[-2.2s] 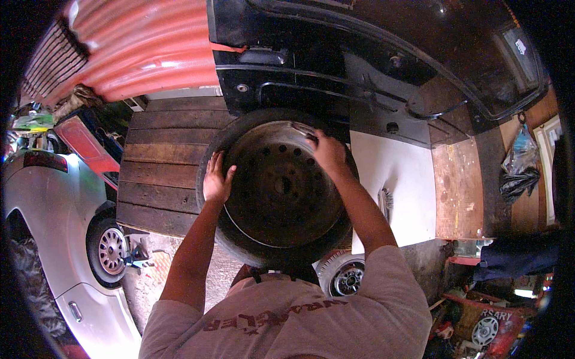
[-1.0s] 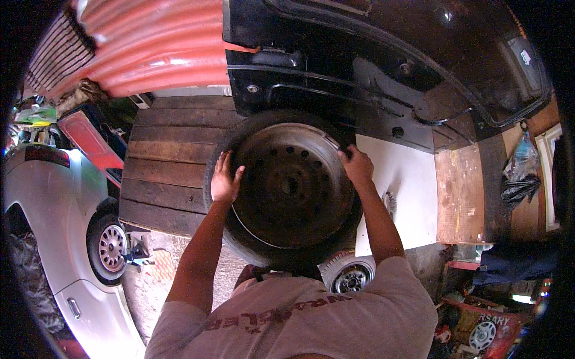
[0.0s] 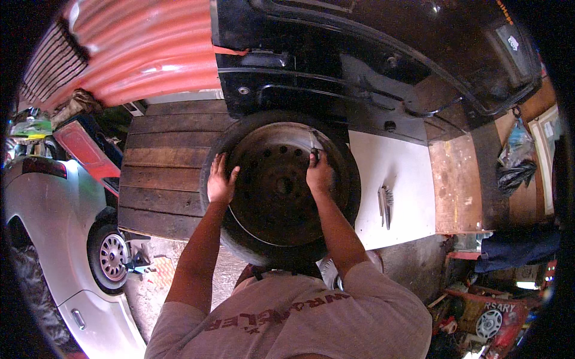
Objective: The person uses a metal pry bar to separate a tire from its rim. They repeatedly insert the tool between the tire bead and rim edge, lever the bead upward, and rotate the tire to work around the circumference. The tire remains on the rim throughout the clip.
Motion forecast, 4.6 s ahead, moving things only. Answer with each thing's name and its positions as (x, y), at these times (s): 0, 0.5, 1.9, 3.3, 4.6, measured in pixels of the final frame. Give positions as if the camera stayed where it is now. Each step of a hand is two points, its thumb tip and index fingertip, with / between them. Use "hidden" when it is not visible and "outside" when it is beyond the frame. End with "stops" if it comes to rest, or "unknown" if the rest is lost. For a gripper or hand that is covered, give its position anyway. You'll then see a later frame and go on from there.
small metal hand tool (wire brush): (314, 145) (307, 145) (300, 141) (294, 141) (329, 146)
right hand: (311, 154)/(320, 151) (305, 152)/(309, 150) (296, 148)/(301, 146) (297, 146)/(303, 142) (334, 159)/(338, 152)

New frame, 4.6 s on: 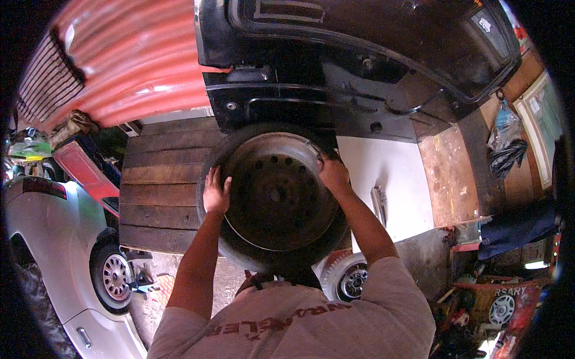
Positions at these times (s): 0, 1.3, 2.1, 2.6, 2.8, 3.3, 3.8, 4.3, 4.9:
small metal hand tool (wire brush): (315, 152) (309, 146) (341, 185) (333, 173) (338, 195) (329, 172) (327, 192) stops
left hand: (229, 178)/(217, 166) (229, 176)/(217, 165) (229, 175)/(218, 165) (230, 174)/(218, 163) (229, 175)/(217, 164) (233, 181)/(216, 168) (232, 197)/(213, 183) stops
right hand: (321, 163)/(324, 156) (314, 159)/(317, 151) (345, 194)/(347, 187) (334, 183)/(339, 180) (339, 206)/(343, 201) (331, 182)/(335, 178) (332, 201)/(334, 193) (333, 204)/(336, 192) (339, 204)/(336, 195)

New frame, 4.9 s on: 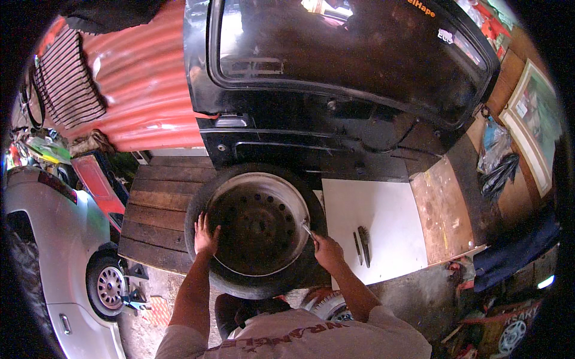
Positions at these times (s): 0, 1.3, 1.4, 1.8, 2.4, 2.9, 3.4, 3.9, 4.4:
small metal hand tool (wire brush): (308, 231) (297, 192) (285, 181) (294, 188) (277, 180) (282, 181) (306, 199) (307, 202) (303, 197)
right hand: (315, 240)/(313, 232) (301, 202)/(299, 196) (290, 194)/(288, 188) (299, 199)/(297, 192) (282, 188)/(279, 181) (286, 190)/(286, 183) (308, 203)/(308, 196) (309, 206)/(309, 199) (307, 205)/(308, 201)

